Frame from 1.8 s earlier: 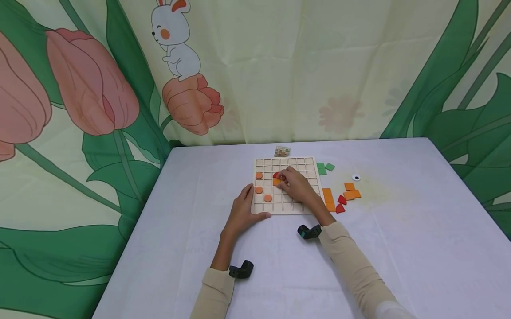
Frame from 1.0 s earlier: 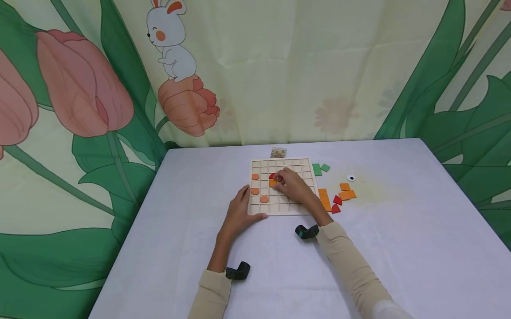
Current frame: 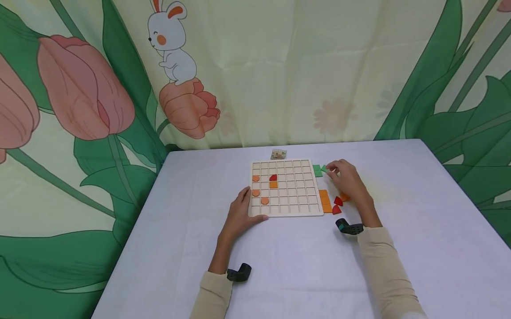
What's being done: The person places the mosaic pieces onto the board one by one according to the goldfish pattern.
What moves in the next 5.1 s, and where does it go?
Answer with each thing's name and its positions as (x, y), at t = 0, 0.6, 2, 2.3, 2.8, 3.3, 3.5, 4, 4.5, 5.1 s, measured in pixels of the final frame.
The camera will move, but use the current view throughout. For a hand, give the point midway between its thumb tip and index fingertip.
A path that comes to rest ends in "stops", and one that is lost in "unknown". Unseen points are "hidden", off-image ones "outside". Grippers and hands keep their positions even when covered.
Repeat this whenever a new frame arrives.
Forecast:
white tile with black eye dot: (352, 179) (352, 178) (342, 174) (330, 176) (311, 182) (295, 188) (287, 189) (274, 191) stops
right hand: (330, 171) (353, 180) (346, 176) (334, 178) (315, 184) (298, 188) (290, 191) (277, 193) stops

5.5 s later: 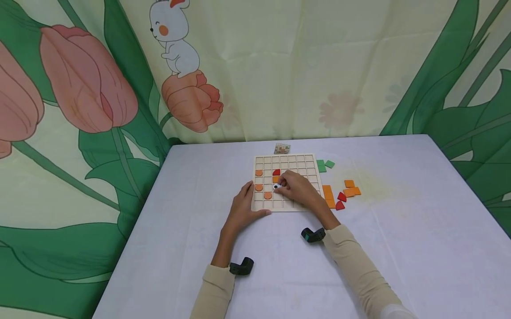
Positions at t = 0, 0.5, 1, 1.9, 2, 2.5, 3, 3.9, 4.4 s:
right hand: (280, 189) (282, 187) (299, 186) (341, 206) (342, 205) (347, 199) (347, 197) (343, 196) (342, 195)

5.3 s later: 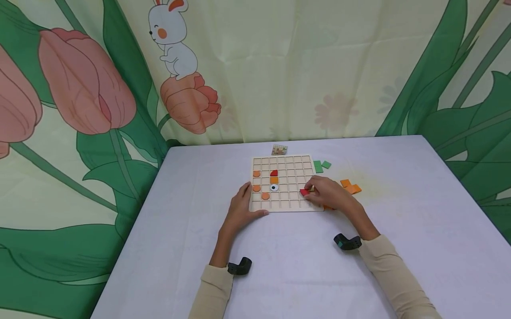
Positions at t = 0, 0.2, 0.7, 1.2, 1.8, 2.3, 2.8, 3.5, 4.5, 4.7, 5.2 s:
red quarter-circle tile: (304, 192) (296, 194) (280, 196) (275, 195) stops
right hand: (308, 196) (301, 197) (284, 199) (279, 198) (279, 197) (279, 197) (279, 197) (301, 191) (326, 191) stops

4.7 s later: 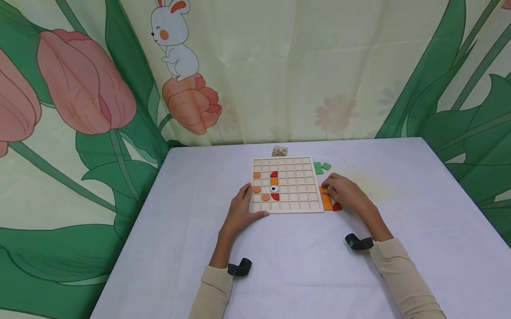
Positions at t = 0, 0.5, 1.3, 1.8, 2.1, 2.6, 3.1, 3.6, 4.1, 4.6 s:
orange square tile: (324, 190) (323, 189) (308, 185) (295, 184) (289, 183) (284, 182) stops
right hand: (327, 191) (327, 192) (311, 186) (298, 186) (291, 184) (285, 182) (285, 182) (285, 182) (294, 180) (322, 184)

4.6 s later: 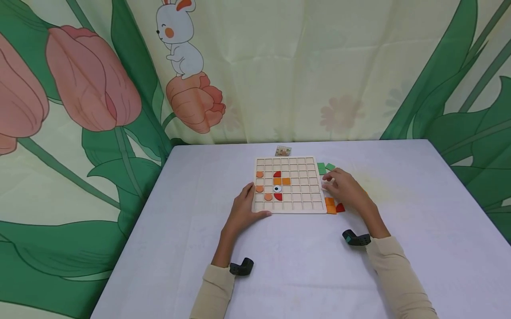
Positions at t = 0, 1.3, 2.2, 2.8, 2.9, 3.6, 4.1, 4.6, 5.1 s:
orange square tile: (330, 201) (329, 195) (323, 189) (295, 190) (292, 191) (287, 188) stops
right hand: (326, 184) (332, 198) (325, 192) (297, 193) (293, 192) (288, 190) (288, 190) (288, 190) (303, 187)

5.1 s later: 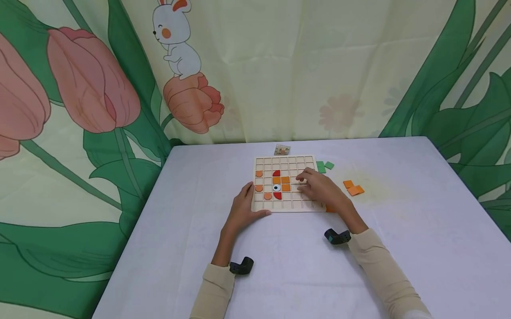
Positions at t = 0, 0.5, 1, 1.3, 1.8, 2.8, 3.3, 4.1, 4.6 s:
orange square tile: (353, 191) (352, 191) (351, 191) (347, 192) (344, 192) (300, 192) (289, 195) stops
right hand: (301, 185) (339, 186) (354, 193) (351, 194) (345, 195) (300, 195) (289, 198) (286, 198) (297, 194)

